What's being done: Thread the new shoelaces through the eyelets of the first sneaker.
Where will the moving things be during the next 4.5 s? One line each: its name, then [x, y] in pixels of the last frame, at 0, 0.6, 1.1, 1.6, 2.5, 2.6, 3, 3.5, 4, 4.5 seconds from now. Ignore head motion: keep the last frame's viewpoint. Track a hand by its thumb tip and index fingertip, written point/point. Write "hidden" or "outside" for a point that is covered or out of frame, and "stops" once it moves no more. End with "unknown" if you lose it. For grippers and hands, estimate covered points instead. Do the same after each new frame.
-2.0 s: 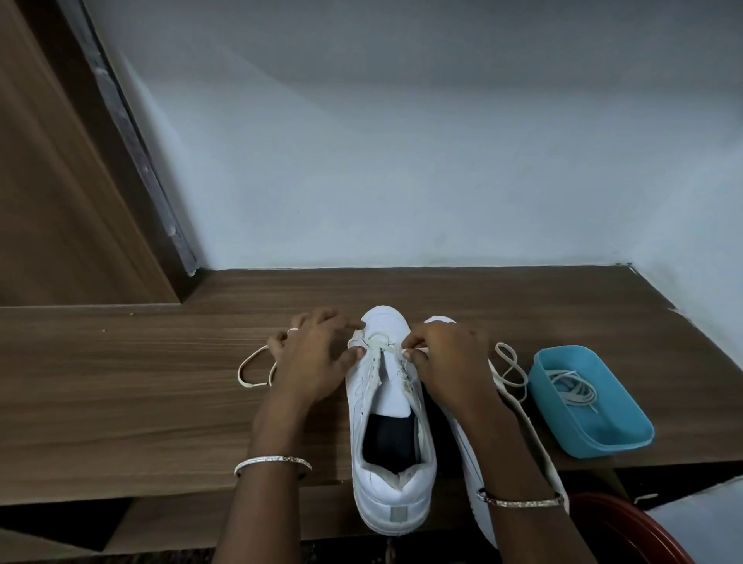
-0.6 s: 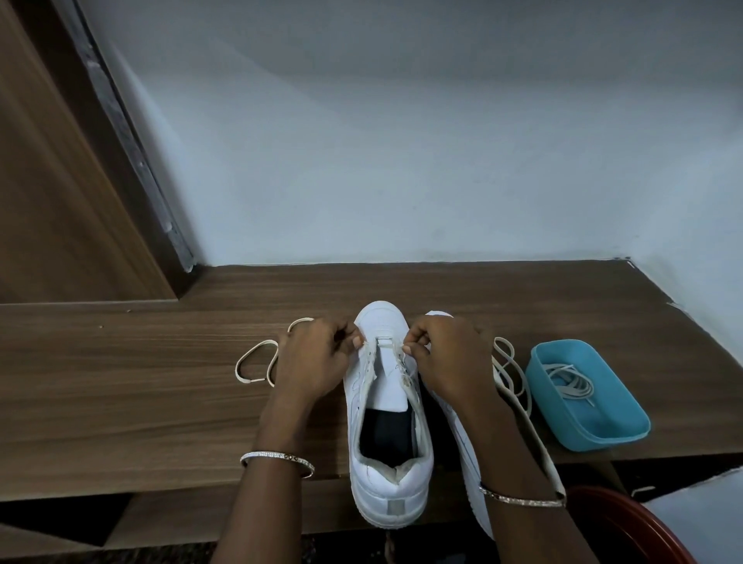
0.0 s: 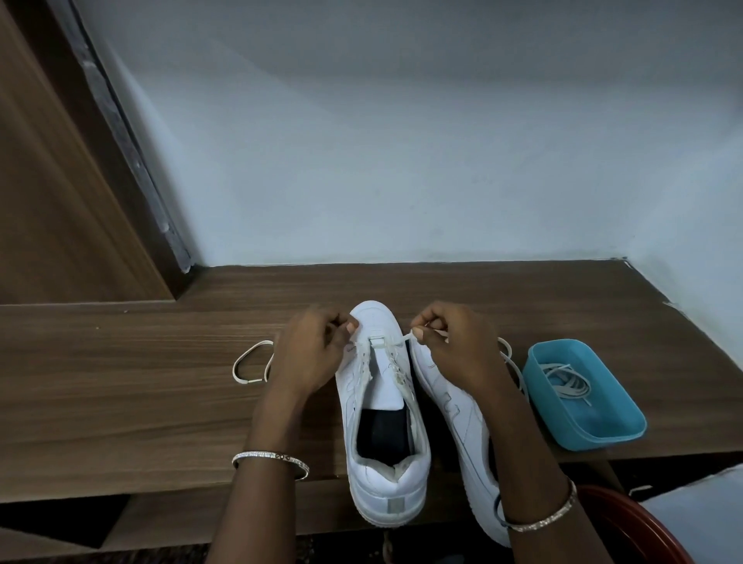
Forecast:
white flat shoelace: [380, 340] [406, 314] [323, 350] [427, 306] [413, 304] [401, 302] [401, 282] [389, 319] [367, 327] [362, 342]
left hand: [352, 322]/[353, 332] [376, 322]/[371, 329] [433, 315]/[428, 316] [412, 301]/[409, 312] [389, 292]/[383, 305] [359, 290]/[351, 307] [366, 294]/[369, 313] [355, 304]/[361, 310] [356, 361]/[355, 358] [348, 367]/[356, 359]
right hand: [417, 329]/[413, 330] [496, 299]/[489, 290] [459, 312]/[453, 308] [458, 314]/[457, 307] [450, 316]/[448, 308] [465, 317]/[464, 309] [500, 301]/[493, 288] [485, 283]/[474, 283] [376, 334]/[387, 327] [381, 358]/[375, 351]

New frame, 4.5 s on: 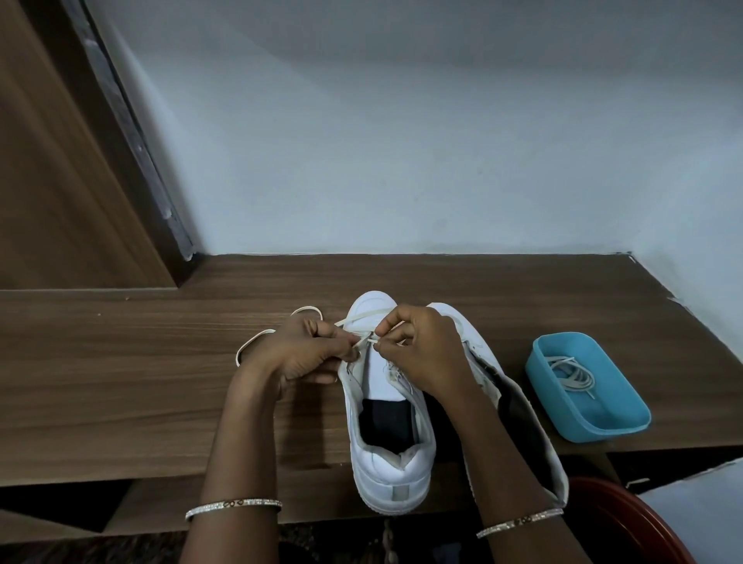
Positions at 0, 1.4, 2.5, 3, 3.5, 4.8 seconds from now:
white flat shoelace: [367, 331] [364, 321] [329, 333] [354, 334] [327, 331] [346, 341]
left hand: [353, 356]/[360, 348] [361, 350]/[361, 347] [250, 293]/[248, 298] [361, 354]/[361, 341] [245, 298]/[247, 307] [359, 348]/[358, 332]
right hand: [386, 348]/[380, 340] [381, 345]/[382, 334] [376, 344]/[364, 334] [375, 341]/[360, 331] [375, 348]/[369, 318] [380, 336]/[379, 325]

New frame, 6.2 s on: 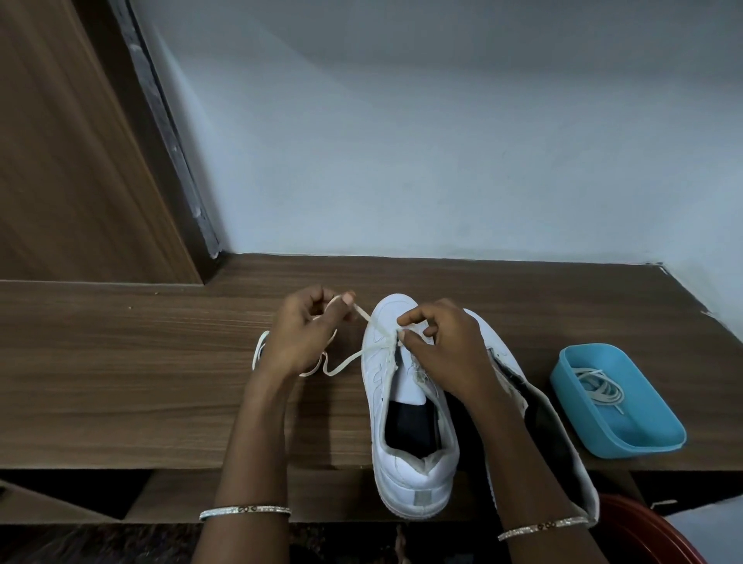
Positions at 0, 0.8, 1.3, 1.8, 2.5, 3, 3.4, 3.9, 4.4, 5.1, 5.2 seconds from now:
white flat shoelace: [369, 322] [367, 318] [375, 324] [393, 335] [401, 330] [402, 337] [406, 336] [410, 339] [414, 342] [426, 340] [426, 344]
left hand: [352, 293]/[347, 316] [325, 310]/[324, 309] [304, 308]/[318, 313] [410, 302]/[421, 304] [403, 319]/[415, 309] [403, 333]/[403, 336] [404, 330]/[395, 337] [409, 333]/[402, 344] [419, 343]/[415, 351] [419, 355]/[384, 308] [419, 355]/[384, 308]
right hand: [402, 333]/[398, 324] [442, 282]/[441, 308] [540, 264]/[529, 279] [414, 290]/[410, 330] [409, 312]/[415, 328] [393, 360]/[416, 336] [405, 381]/[420, 343] [434, 357]/[429, 357] [436, 341]/[428, 352] [511, 297]/[499, 299] [529, 296]/[533, 302]

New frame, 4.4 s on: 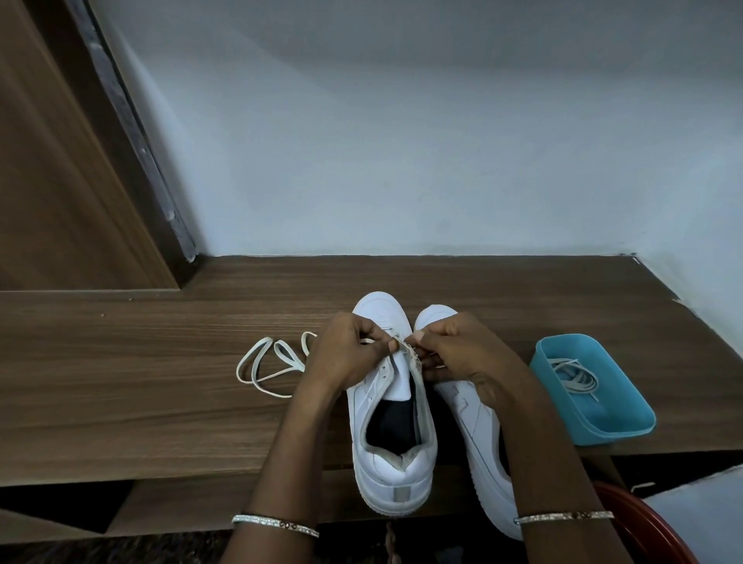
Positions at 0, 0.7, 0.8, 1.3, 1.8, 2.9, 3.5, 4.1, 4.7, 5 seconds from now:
left hand: [397, 341]/[394, 349] [397, 352]/[362, 307] [397, 352]/[362, 306] [401, 354]/[359, 306] [401, 352]/[353, 311] [395, 358]/[346, 316] [392, 355]/[356, 325] [370, 339]/[365, 359] [360, 332]/[359, 341] [400, 355]/[369, 357]
right hand: [414, 338]/[407, 349] [486, 291]/[473, 294] [504, 290]/[507, 296] [407, 343]/[409, 351] [519, 290]/[518, 297] [488, 318]/[486, 318] [477, 319]/[470, 319] [402, 337]/[401, 341] [410, 340]/[409, 338] [428, 314]/[419, 291]

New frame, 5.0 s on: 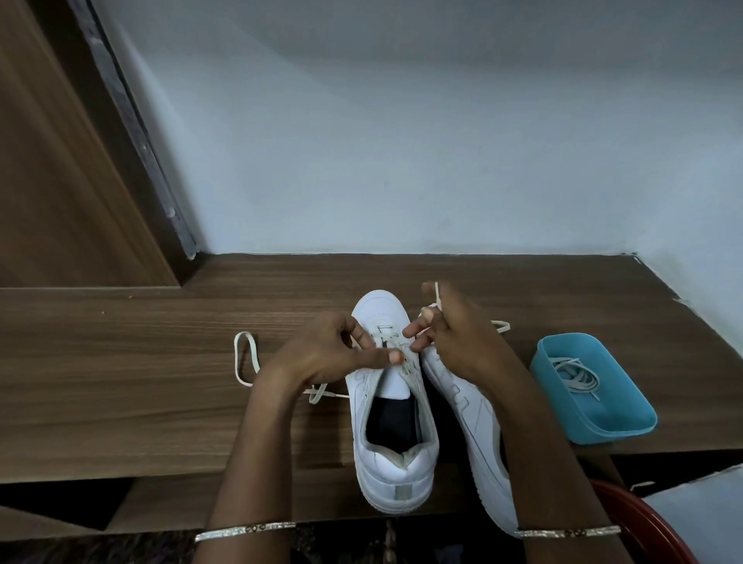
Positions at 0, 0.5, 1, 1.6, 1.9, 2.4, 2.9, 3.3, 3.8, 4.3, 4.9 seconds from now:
white flat shoelace: [389, 336] [386, 333] [374, 344] [377, 342] [372, 342] [351, 347] [363, 345] [356, 345] [362, 340] [355, 340] [370, 336]
left hand: [401, 353]/[370, 355] [364, 362]/[364, 360] [359, 365]/[363, 360] [359, 352]/[367, 354] [358, 353]/[363, 354] [250, 294]/[252, 295] [356, 336]/[352, 342] [274, 267]/[273, 287] [346, 318]/[339, 331] [265, 268]/[249, 301] [366, 341]/[362, 338]
right hand: [430, 312]/[421, 289] [400, 321]/[390, 334] [387, 348]/[381, 350] [379, 351]/[379, 351] [373, 356]/[379, 348] [373, 354]/[377, 331] [380, 350]/[403, 314] [389, 350]/[417, 364] [404, 341]/[415, 361] [408, 339]/[421, 357] [402, 339]/[414, 355]

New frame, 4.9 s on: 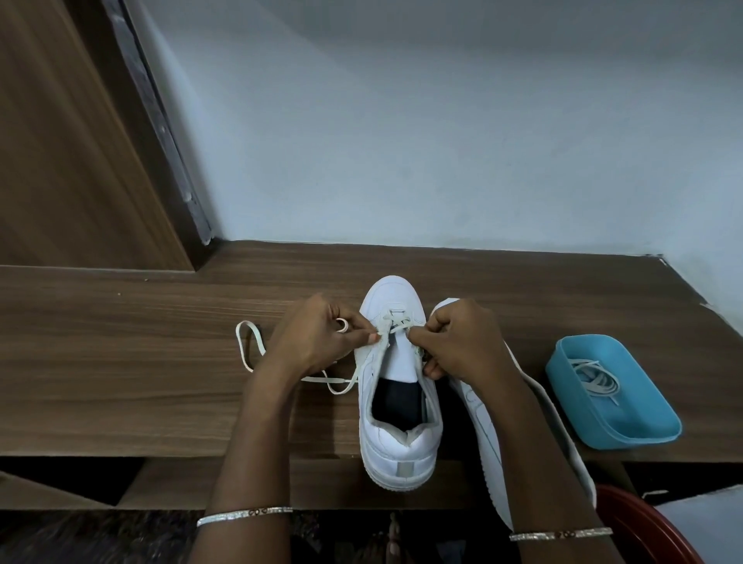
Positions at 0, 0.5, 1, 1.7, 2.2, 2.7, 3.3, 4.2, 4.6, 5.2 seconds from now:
white flat shoelace: [383, 329] [381, 329] [376, 338] [341, 322] [370, 322] [376, 317] [392, 316] [391, 319] [393, 322] [408, 330]
left hand: [380, 334]/[375, 331] [361, 322]/[360, 342] [368, 361]/[357, 350] [352, 275]/[364, 246] [317, 300]/[328, 281] [300, 330]/[320, 310] [389, 278]/[401, 286] [396, 300]/[397, 305] [404, 323]/[406, 326] [404, 332]/[404, 336]
right hand: [416, 333]/[428, 349] [418, 335]/[431, 353] [415, 332]/[427, 345] [344, 315]/[331, 307] [410, 288]/[402, 319] [536, 256]/[514, 259] [435, 276]/[432, 302] [396, 324]/[414, 315] [407, 345]/[420, 342] [425, 346]/[419, 343]

